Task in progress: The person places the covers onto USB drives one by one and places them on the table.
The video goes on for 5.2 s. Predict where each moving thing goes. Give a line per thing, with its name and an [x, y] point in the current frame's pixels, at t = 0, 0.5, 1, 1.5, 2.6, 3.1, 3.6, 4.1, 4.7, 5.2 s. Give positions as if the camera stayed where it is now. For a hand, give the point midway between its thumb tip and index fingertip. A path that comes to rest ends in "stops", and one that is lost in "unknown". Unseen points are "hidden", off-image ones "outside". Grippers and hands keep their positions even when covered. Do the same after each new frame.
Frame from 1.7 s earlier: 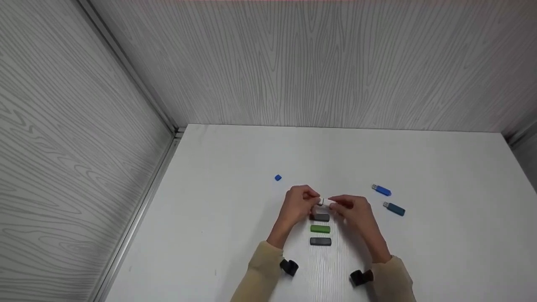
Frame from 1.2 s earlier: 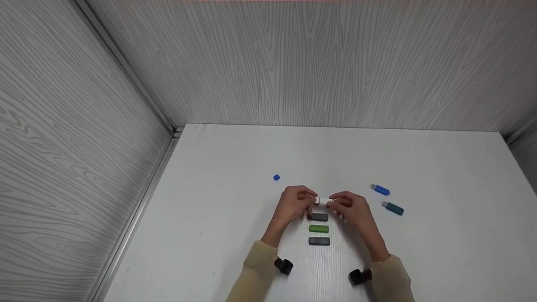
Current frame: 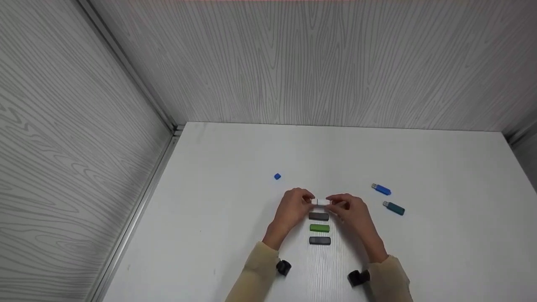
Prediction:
left hand: [310, 197] [308, 198] [308, 199] [307, 199] [304, 191] [301, 188] [289, 182] [282, 174] [273, 172] [272, 171]
right hand: [325, 199] [323, 200] [322, 200] [321, 201] [334, 195] [342, 194] [348, 190] [358, 186] [369, 184] [374, 183]

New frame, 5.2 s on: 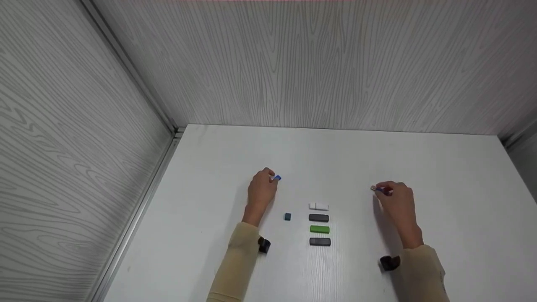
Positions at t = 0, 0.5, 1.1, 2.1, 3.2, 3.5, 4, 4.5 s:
blue USB drive: [380, 190] [381, 191] [380, 190] [379, 191] [379, 191] [378, 191] [370, 188] [361, 189]
right hand: [373, 185] [376, 185] [376, 184] [376, 185] [376, 186] [376, 186] [369, 184] [359, 184]

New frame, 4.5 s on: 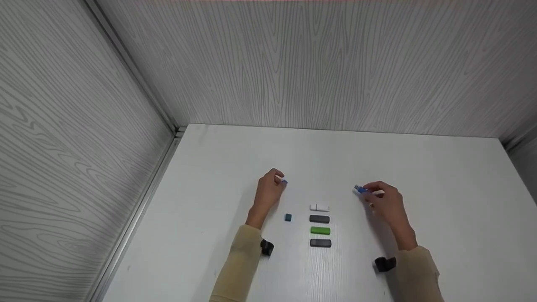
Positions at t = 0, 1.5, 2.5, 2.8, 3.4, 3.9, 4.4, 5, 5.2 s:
blue USB drive: [362, 190] [346, 198] [338, 197] [335, 196] [331, 194] [328, 195] stops
blue USB cap: [284, 182] [295, 184] [302, 189] [308, 191] [313, 193] stops
left hand: [281, 175] [291, 179] [298, 183] [304, 185] [309, 186] [311, 189] stops
right hand: [361, 186] [346, 191] [337, 189] [335, 189] [332, 188] [330, 188] stops

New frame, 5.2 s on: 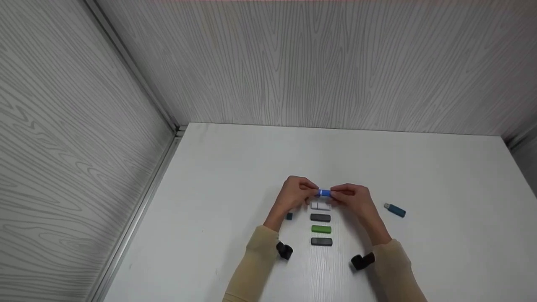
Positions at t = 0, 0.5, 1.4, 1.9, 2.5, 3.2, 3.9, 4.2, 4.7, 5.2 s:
left hand: [315, 186] [314, 186] [316, 186] [313, 186] [312, 188] [311, 189] [310, 190] [310, 190] [307, 188] [298, 192]

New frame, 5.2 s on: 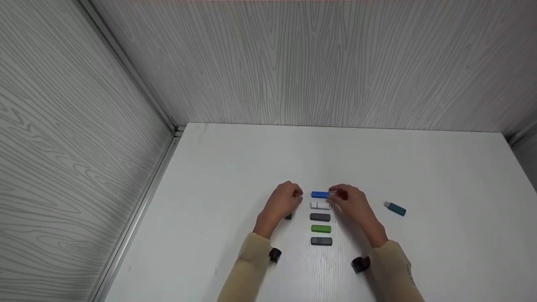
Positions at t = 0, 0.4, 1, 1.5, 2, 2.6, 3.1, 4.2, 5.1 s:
left hand: [298, 191] [296, 194] [293, 200] [291, 206] [288, 210] [287, 213] [287, 213] [288, 211] [287, 207]
right hand: [326, 190] [330, 189] [344, 191] [352, 194] [365, 191] [370, 193] [376, 197] [389, 204] [395, 207]

